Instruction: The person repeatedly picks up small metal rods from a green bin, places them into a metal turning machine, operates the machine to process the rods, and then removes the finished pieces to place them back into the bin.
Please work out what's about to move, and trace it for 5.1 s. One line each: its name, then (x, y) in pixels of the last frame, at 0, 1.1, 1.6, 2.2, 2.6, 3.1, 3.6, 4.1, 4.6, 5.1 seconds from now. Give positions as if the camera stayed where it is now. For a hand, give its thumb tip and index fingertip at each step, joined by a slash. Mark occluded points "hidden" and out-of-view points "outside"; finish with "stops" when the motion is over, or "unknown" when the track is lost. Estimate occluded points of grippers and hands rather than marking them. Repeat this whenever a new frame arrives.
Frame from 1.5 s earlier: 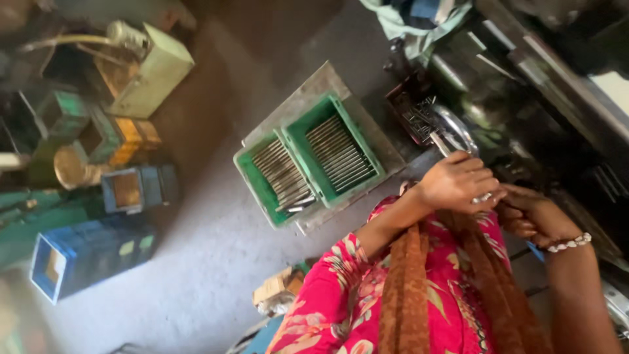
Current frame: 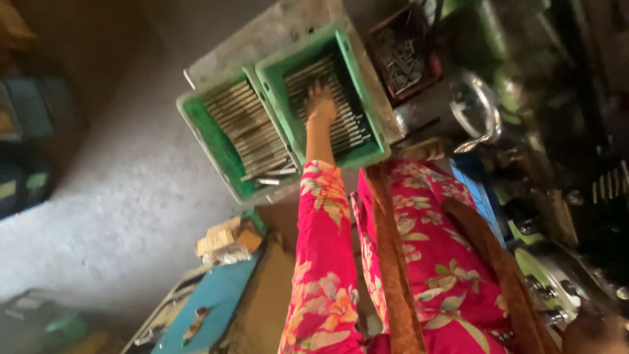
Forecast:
steel rod: hidden (261, 186) hidden hidden hidden hidden hidden (503, 233) (560, 232) outside
metal ring clamp (drive dog): hidden (525, 221) (554, 168) (547, 212) (565, 228) (527, 246) (550, 237) (606, 222) outside outside
left hand: (336, 94)/(328, 65) (264, 181)/(264, 174) (519, 177)/(516, 167) (548, 200)/(553, 221) (573, 236)/(576, 229) (526, 272)/(560, 256) (584, 291)/(595, 267) (585, 205)/(561, 213) outside/(614, 231) outside
right hand: (579, 291)/(581, 292) (540, 232)/(540, 232) (576, 198)/(572, 195) (546, 238)/(567, 245) (570, 254)/(587, 255) (535, 240)/(518, 253) (542, 225)/(521, 236) (620, 266)/outside outside outside

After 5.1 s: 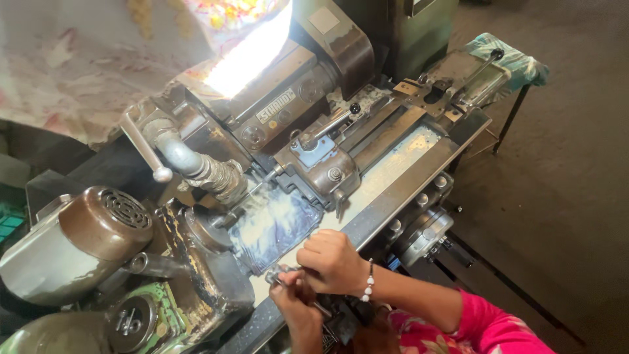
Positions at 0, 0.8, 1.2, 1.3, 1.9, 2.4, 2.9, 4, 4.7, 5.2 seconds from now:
steel rod: (313, 303) (298, 258) (272, 209) (271, 200) (260, 195) (259, 194) (255, 189) (253, 189) stops
steel rod: (252, 192) (252, 192) (252, 192) (252, 192) (261, 197) (269, 201) (260, 200) stops
metal ring clamp (drive dog): (273, 276) (278, 224) (247, 210) (249, 205) (235, 203) (241, 204) (236, 203) stops
metal ring clamp (drive dog): (230, 213) (230, 213) (230, 213) (230, 213) (238, 216) (244, 219) (238, 219) stops
metal tailstock lever with black knob: (332, 125) (332, 125) (336, 117) (341, 115) (346, 124) (343, 118) stops
left hand: (288, 271)/(293, 278) (282, 223)/(288, 232) (256, 196)/(253, 197) (253, 189)/(252, 190) (239, 184)/(236, 187) (241, 197)/(240, 200) (231, 196)/(235, 196) stops
right hand: (301, 271)/(312, 265) (299, 210)/(304, 211) (343, 119)/(357, 102) (353, 113)/(360, 96) (368, 120)/(372, 114) (352, 109)/(354, 101) (355, 108)/(355, 101) (353, 107)/(352, 97) (357, 110)/(359, 101) (359, 112)/(363, 99)

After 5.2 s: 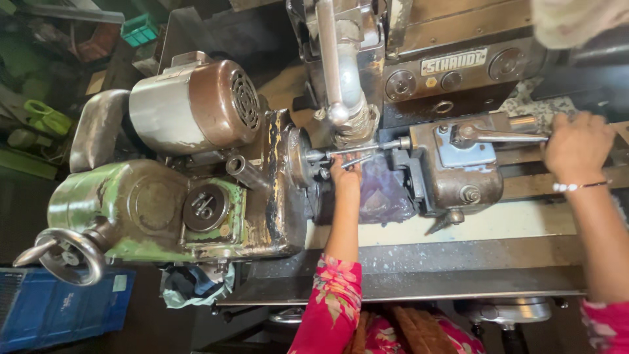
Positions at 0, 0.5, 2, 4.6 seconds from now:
steel rod: (356, 161) (322, 190) outside hidden
metal ring clamp (drive dog): (324, 174) (299, 195) outside hidden
left hand: (330, 147)/(335, 146) (316, 196)/(308, 193) outside outside
right hand: (542, 146)/(563, 134) (505, 287)/(506, 276) (311, 348)/outside (402, 326)/(396, 313)

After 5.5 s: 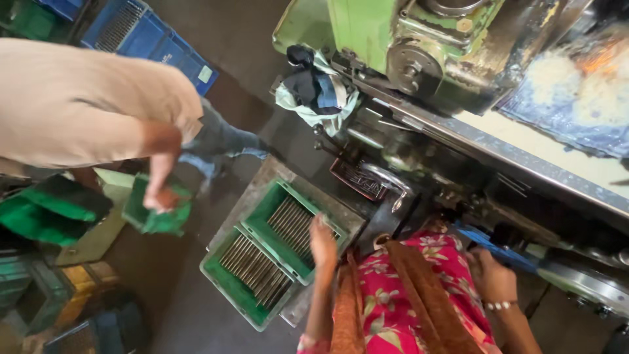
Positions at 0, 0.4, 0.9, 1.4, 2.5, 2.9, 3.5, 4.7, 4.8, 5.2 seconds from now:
steel rod: (323, 220) (414, 239) hidden hidden (490, 184) (498, 182) (508, 178) (567, 179) (558, 180) (568, 185)
metal ring clamp (drive dog): (462, 251) (461, 193) (461, 247) (466, 218) (493, 260) (562, 141) (569, 130) outside outside outside
left hand: (324, 222)/(319, 214) (453, 201)/(462, 186) (454, 247)/(460, 243) (459, 224)/(465, 208) (515, 269)/(523, 248) (584, 163)/(557, 154) (550, 139)/(544, 146) (579, 118)/(569, 130) (568, 115)/(569, 133) (584, 131)/(585, 138)
right hand: (466, 255)/(472, 254) (484, 208)/(489, 207) (490, 271)/(479, 260) (485, 252)/(491, 236) (484, 251)/(474, 268) (600, 179)/(578, 199) (611, 167)/(620, 156) outside outside outside

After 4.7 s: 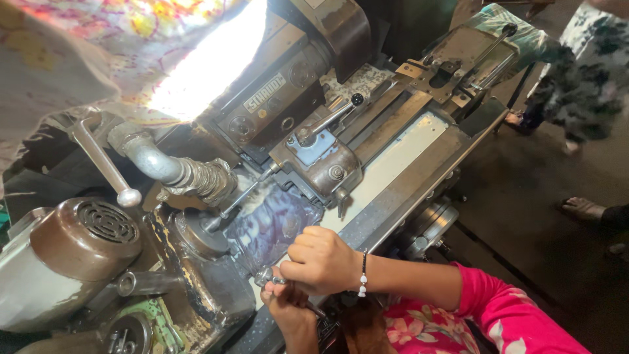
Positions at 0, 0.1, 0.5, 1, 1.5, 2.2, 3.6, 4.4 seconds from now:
steel rod: (245, 194) (245, 194) (245, 194) (245, 194) (245, 194) (250, 184) (258, 196) (258, 219)
steel rod: (312, 308) (313, 308) (319, 302) (317, 305) (303, 279) (255, 193) (246, 189) (246, 194)
metal ring clamp (drive dog): (222, 215) (222, 215) (222, 215) (222, 215) (222, 215) (227, 206) (235, 225) (230, 231)
metal ring clamp (drive dog): (266, 277) (267, 278) (274, 269) (283, 262) (291, 233) hidden (229, 210) (226, 212)
left hand: (271, 279)/(278, 287) (268, 281)/(283, 280) (283, 274)/(290, 271) (287, 256)/(303, 270) (288, 232)/(294, 248) (231, 185)/(234, 185) (226, 204)/(231, 199) (229, 209)/(229, 212)
right hand: (283, 274)/(300, 271) (289, 277)/(299, 273) (290, 270)/(297, 266) (304, 257)/(324, 251) (311, 230)/(319, 228) (346, 90)/(353, 83) (367, 117)/(374, 114) (465, 191)/(466, 185)

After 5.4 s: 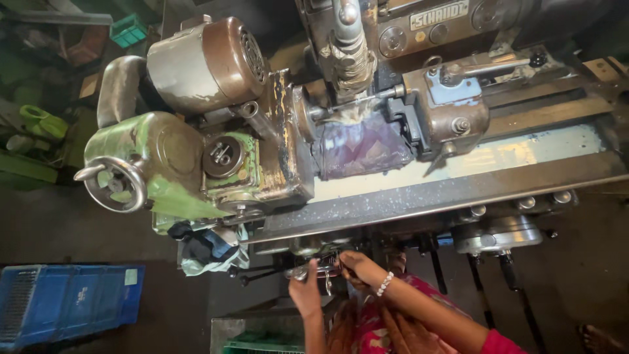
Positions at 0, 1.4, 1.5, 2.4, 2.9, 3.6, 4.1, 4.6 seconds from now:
steel rod: (320, 269) hidden hidden (266, 352) outside outside hidden hidden
metal ring clamp (drive dog): (299, 274) hidden hidden (398, 275) (433, 282) (477, 306) (447, 281) (444, 286)
left hand: (313, 262)/(313, 267) (309, 277)/(317, 273) (309, 277)/(318, 272) (271, 334)/(264, 347) outside (267, 346)/(244, 347) outside outside
right hand: (342, 253)/(337, 265) (310, 293)/(313, 288) (309, 294)/(311, 289) (407, 270)/(409, 264) (454, 274)/(461, 272) (487, 283)/(491, 278) (464, 264)/(463, 261) (463, 277)/(474, 273)

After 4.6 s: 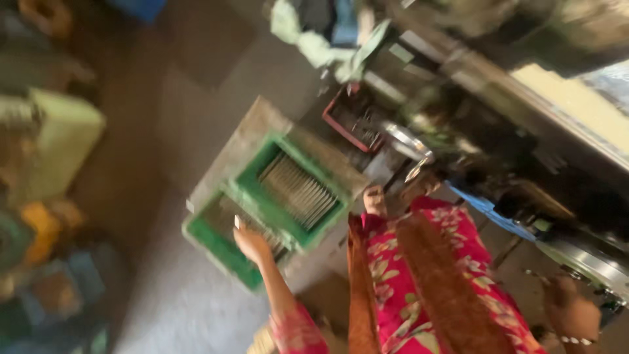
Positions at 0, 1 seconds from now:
steel rod: (239, 224) (481, 238)
metal ring clamp (drive dog): (533, 274) (544, 217)
left hand: (240, 221)/(241, 216) (528, 205)/(539, 213)
right hand: (538, 274)/(552, 280) (557, 250)/(575, 248)

